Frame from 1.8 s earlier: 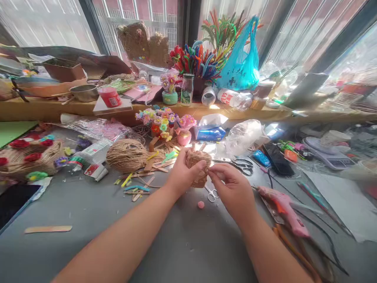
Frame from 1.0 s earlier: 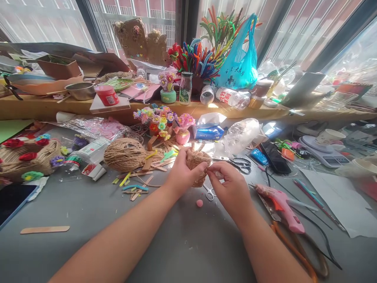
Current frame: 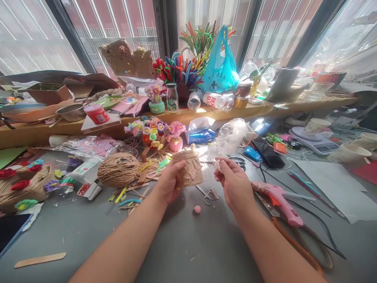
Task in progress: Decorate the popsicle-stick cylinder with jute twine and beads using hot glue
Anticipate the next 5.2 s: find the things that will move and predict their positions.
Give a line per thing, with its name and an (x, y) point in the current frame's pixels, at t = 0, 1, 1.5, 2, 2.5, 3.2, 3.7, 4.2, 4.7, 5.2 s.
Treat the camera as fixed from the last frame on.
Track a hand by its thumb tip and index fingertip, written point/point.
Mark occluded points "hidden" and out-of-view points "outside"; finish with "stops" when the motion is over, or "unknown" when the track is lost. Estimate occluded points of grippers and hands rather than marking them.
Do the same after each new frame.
twine-wrapped popsicle-stick cylinder: (188, 168) (192, 175) (196, 173) (180, 162) (183, 163) (202, 160) (205, 160) (202, 164) (199, 161) (198, 161)
left hand: (188, 161)/(189, 155) (198, 171)/(195, 159) (199, 175)/(192, 154) (173, 153)/(178, 154) (180, 156)/(182, 155) (193, 163)/(190, 153) (201, 171)/(197, 157) (207, 182)/(192, 157) (200, 172)/(189, 155) (200, 171)/(190, 155)
right hand: (220, 159)/(215, 160) (203, 177)/(198, 177) (208, 172)/(205, 175) (222, 161)/(220, 158) (214, 163)/(214, 161) (208, 165)/(209, 153) (209, 164)/(207, 153) (203, 168)/(210, 156) (205, 165)/(204, 157) (204, 166)/(205, 158)

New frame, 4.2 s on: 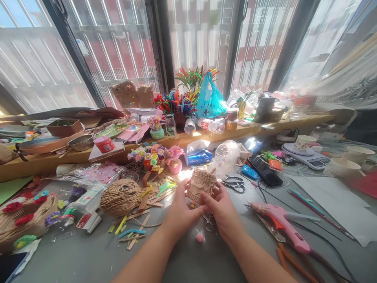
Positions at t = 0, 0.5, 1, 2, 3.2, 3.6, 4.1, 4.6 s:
twine-wrapped popsicle-stick cylinder: (201, 186) (198, 183) (197, 184) (195, 190) (194, 188) (192, 185) (182, 183) (190, 185)
left hand: (208, 206)/(192, 180) (200, 195)/(189, 178) (200, 194)/(190, 178) (192, 186)/(190, 178) (198, 195)/(186, 176) (197, 198)/(185, 174) (173, 185)/(179, 179) (186, 189)/(188, 173)
right hand: (202, 191)/(209, 178) (205, 188)/(203, 179) (203, 189)/(204, 180) (207, 184)/(197, 185) (205, 187)/(197, 183) (205, 190)/(200, 178) (215, 184)/(212, 191) (199, 194)/(199, 182)

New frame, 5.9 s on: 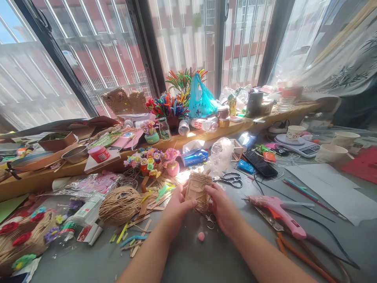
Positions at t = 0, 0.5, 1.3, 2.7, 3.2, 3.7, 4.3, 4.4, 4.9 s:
twine-wrapped popsicle-stick cylinder: (199, 191) (198, 188) (199, 191) (195, 188) (196, 191) (196, 188) (196, 183) (194, 184) (182, 183)
left hand: (199, 201)/(195, 178) (199, 199)/(192, 177) (201, 202)/(193, 177) (201, 202)/(193, 179) (200, 206)/(195, 181) (201, 199)/(190, 175) (193, 190)/(189, 177) (194, 192)/(189, 177) (187, 190)/(177, 175)
right hand: (204, 184)/(199, 181) (195, 197)/(197, 181) (202, 187)/(198, 181) (200, 190)/(199, 182) (205, 184)/(199, 184) (197, 193)/(197, 182) (199, 190)/(202, 179) (197, 193)/(200, 180) (208, 189)/(206, 193)

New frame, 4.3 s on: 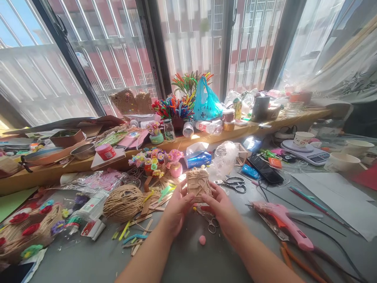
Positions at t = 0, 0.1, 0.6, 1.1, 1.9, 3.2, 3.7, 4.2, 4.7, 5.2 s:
twine-wrapped popsicle-stick cylinder: (199, 186) (196, 186) (184, 185) (192, 192) (196, 193) (194, 192) (195, 194) (196, 194) (196, 194) (190, 189)
left hand: (195, 192)/(191, 179) (196, 194)/(191, 179) (189, 192)/(180, 176) (202, 206)/(187, 178) (200, 204)/(189, 180) (203, 204)/(187, 180) (206, 204)/(191, 182) (206, 205)/(191, 181) (205, 206)/(191, 180) (194, 196)/(182, 178)
right hand: (201, 193)/(204, 181) (199, 195)/(203, 182) (210, 192)/(208, 196) (207, 195)/(209, 197) (204, 196)/(204, 200) (207, 198)/(202, 197) (207, 198)/(204, 203) (209, 198)/(207, 203) (208, 199)/(207, 204) (217, 187)/(213, 189)

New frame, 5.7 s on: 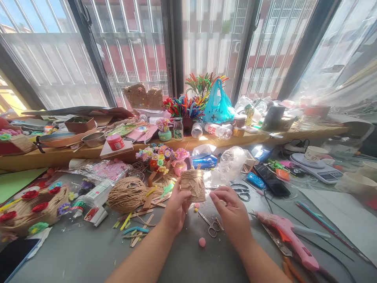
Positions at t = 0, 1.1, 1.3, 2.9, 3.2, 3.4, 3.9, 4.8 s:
twine-wrapped popsicle-stick cylinder: (193, 186) (218, 181) (218, 187) (184, 191) (185, 189) (188, 192) (197, 200) (198, 199)
small silver scissors: (210, 226) (210, 226) (210, 226) (211, 214) (212, 211) (215, 222) stops
left hand: (192, 192)/(188, 176) (171, 175)/(174, 181) (173, 177)/(175, 180) (179, 177)/(182, 174) (177, 176)/(182, 174) (181, 179)/(182, 175) (199, 202)/(195, 181) (173, 177)/(173, 175)
right hand: (212, 195)/(209, 196) (224, 189)/(220, 179) (223, 189)/(222, 177) (206, 217)/(199, 202) (208, 211)/(203, 204) (216, 198)/(210, 196) (208, 201)/(209, 182) (226, 190)/(222, 183)

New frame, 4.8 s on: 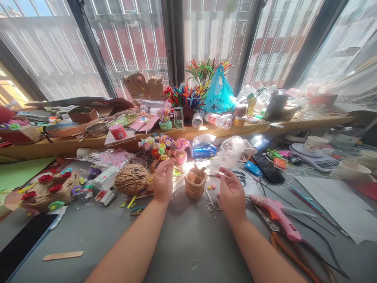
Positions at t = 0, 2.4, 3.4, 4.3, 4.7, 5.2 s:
twine-wrapped popsicle-stick cylinder: (196, 184) (203, 178) (200, 176) (202, 177) (201, 175) (201, 174)
left hand: (173, 164)/(173, 162) (199, 180)/(199, 180) (193, 177)/(188, 184) (190, 177)/(185, 182) (183, 169)/(180, 166) (183, 170)/(181, 171)
right hand: (222, 175)/(218, 170) (203, 183)/(211, 169) unknown

